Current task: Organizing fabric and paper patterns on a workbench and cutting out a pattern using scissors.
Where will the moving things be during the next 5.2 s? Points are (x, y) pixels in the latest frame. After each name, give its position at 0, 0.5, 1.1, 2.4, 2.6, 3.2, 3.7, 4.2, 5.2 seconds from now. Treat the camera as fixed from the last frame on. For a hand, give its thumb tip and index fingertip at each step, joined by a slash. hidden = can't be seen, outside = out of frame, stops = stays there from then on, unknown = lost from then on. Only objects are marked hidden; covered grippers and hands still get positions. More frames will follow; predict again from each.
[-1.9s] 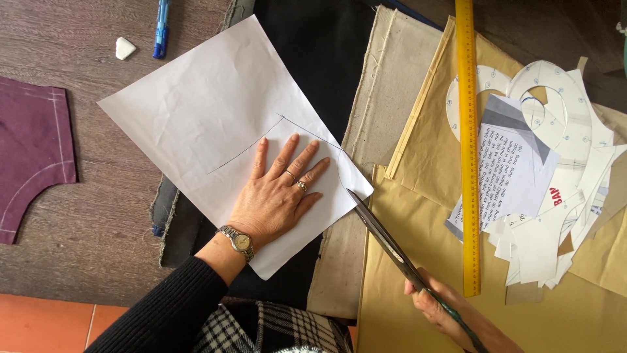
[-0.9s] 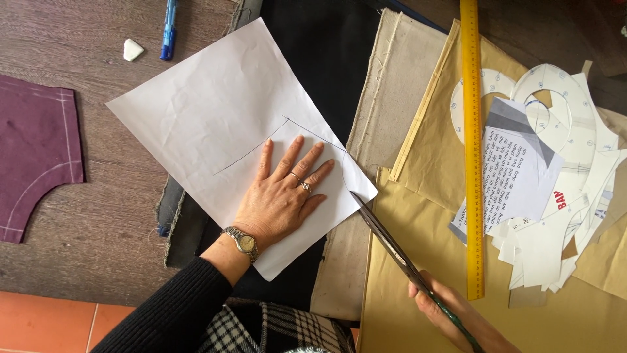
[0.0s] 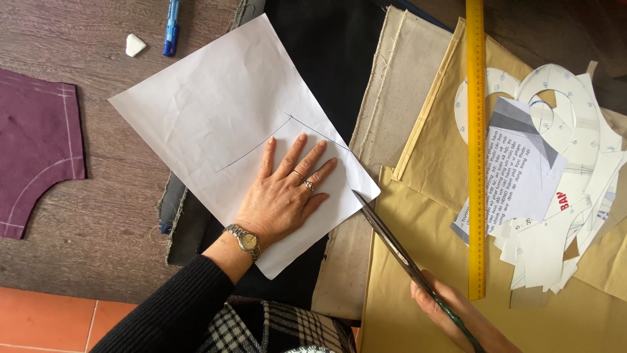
green-handled tailor's scissors: (410, 269) (411, 268) (410, 270) (407, 271) (406, 271) (405, 270) (400, 269) (399, 270) (391, 270)
right hand: (414, 288)/(417, 303) (415, 290)/(419, 307) (413, 288)/(421, 307) (409, 292)/(417, 308) (408, 288)/(414, 306) (406, 289)/(410, 305) (401, 284)/(406, 304) (400, 286)/(408, 304) (393, 286)/(397, 305)

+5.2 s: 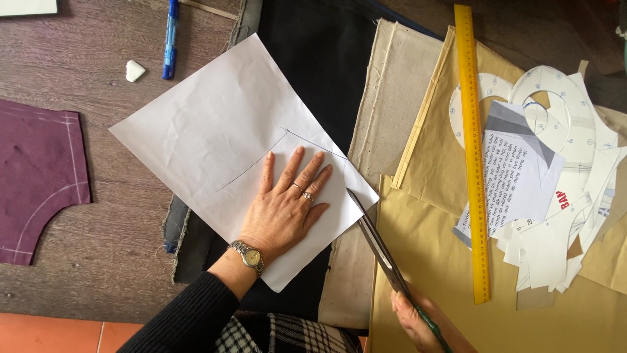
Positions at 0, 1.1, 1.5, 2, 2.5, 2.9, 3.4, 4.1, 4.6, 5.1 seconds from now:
white paper pattern sheet: (246, 159) (246, 161) (246, 160) (246, 161) (246, 162) (245, 164) (245, 164) (251, 185) (266, 192) (267, 193)
green-handled tailor's scissors: (395, 277) (381, 274) (378, 274) (375, 273) (375, 271) (375, 268) (373, 267) (395, 235) (417, 195) (413, 194)
left hand: (328, 204)/(331, 165) (328, 205)/(329, 165) (328, 204)/(329, 164) (327, 204)/(328, 164) (328, 203)/(327, 163) (329, 201)/(326, 163) (328, 202)/(327, 162) (338, 198)/(312, 159) (322, 183)/(314, 139) (327, 188)/(321, 143)
right hand: (398, 294)/(403, 312) (384, 293)/(379, 315) (379, 295)/(376, 314) (376, 293)/(373, 313) (374, 288)/(372, 310) (379, 281)/(375, 307) (374, 282)/(371, 308) (397, 254)/(394, 265) (426, 206)/(426, 220) (426, 203)/(425, 222)

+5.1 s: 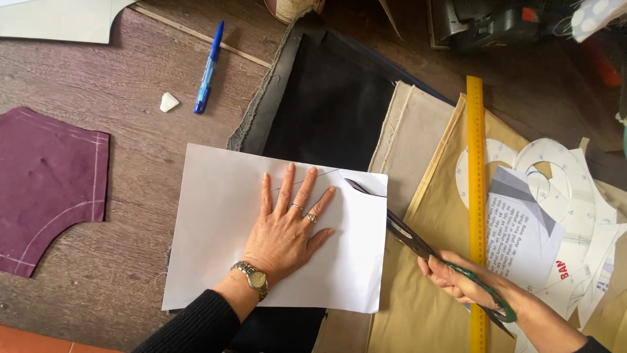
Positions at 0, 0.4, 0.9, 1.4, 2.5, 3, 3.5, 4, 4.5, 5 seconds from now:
green-handled tailor's scissors: (417, 246) (416, 246) (415, 246) (414, 246) (411, 251) (409, 251) (407, 251) (406, 253) (403, 253) (399, 255)
right hand: (430, 258)/(426, 276) (426, 257)/(417, 266) (425, 257)/(418, 266) (423, 258)/(429, 276) (418, 261)/(421, 286) (410, 261)/(424, 283) (410, 262)/(423, 285) (413, 265)/(411, 285) (412, 267)/(406, 286) (406, 264)/(395, 285)

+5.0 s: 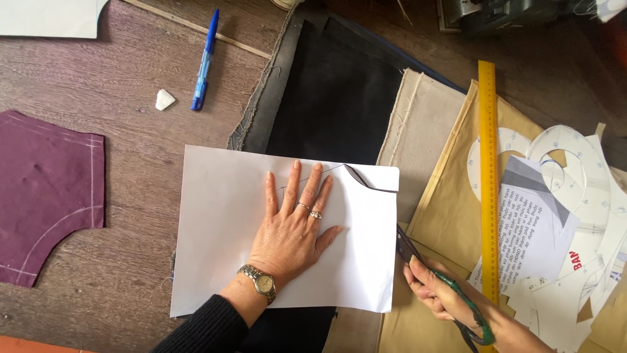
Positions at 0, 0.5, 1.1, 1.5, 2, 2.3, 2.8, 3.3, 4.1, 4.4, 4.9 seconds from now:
white paper pattern sheet: (284, 232) (283, 234) (283, 232) (284, 234) (284, 233) (284, 232) (284, 232) (283, 239) (246, 279) (163, 343) (82, 288)
green-handled tailor's scissors: (407, 250) (404, 253) (403, 254) (403, 255) (403, 255) (403, 255) (406, 249) (424, 164) (405, 174) (318, 201) (290, 186)
small white paper scrap: hidden hidden hidden hidden hidden (373, 176) (373, 176) (373, 176) (383, 165) (398, 158) (398, 158)
left hand: (343, 228)/(330, 176) (343, 229)/(330, 178) (343, 228)/(330, 178) (344, 228)/(331, 177) (344, 228)/(330, 178) (344, 228)/(331, 177) (344, 228)/(330, 178) (274, 246)/(264, 209) (121, 337)/(122, 334) outside outside
right hand: (413, 259)/(403, 280) (406, 260)/(405, 288) (405, 261)/(403, 288) (407, 261)/(402, 290) (399, 259)/(412, 286) (396, 259)/(409, 285) (408, 258)/(413, 287) (407, 189)/(421, 188) (382, 206)/(396, 202) (286, 258)/(307, 246) (226, 227)/(261, 221)

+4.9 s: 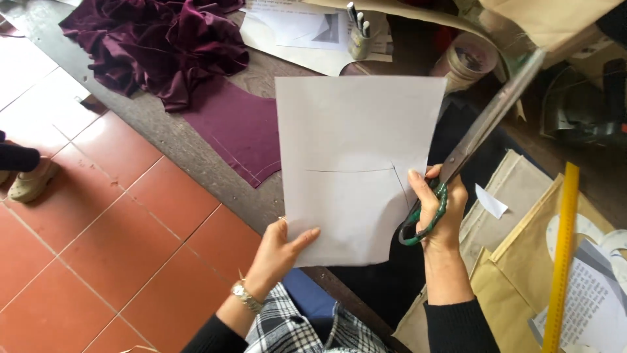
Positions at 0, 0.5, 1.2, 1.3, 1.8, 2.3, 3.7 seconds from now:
white paper pattern sheet: (351, 167) (245, 93) (274, 89) (274, 90) (285, 96) (285, 97) (280, 92)
green-handled tailor's scissors: (460, 157) (429, 186) (331, 187) (326, 181) (324, 141) (319, 140) (320, 135)
left hand: (326, 229)/(317, 228) (220, 151)/(214, 152) (230, 107)/(221, 106) (230, 109)/(220, 107) (241, 114)/(231, 112) (244, 111)/(234, 109) (239, 103)/(225, 98)
right hand: (414, 170)/(429, 175) (412, 191)/(416, 205) (315, 197)/(322, 203) (310, 193)/(316, 198) (303, 149)/(309, 148) (300, 152)/(303, 149) (302, 144)/(302, 148)

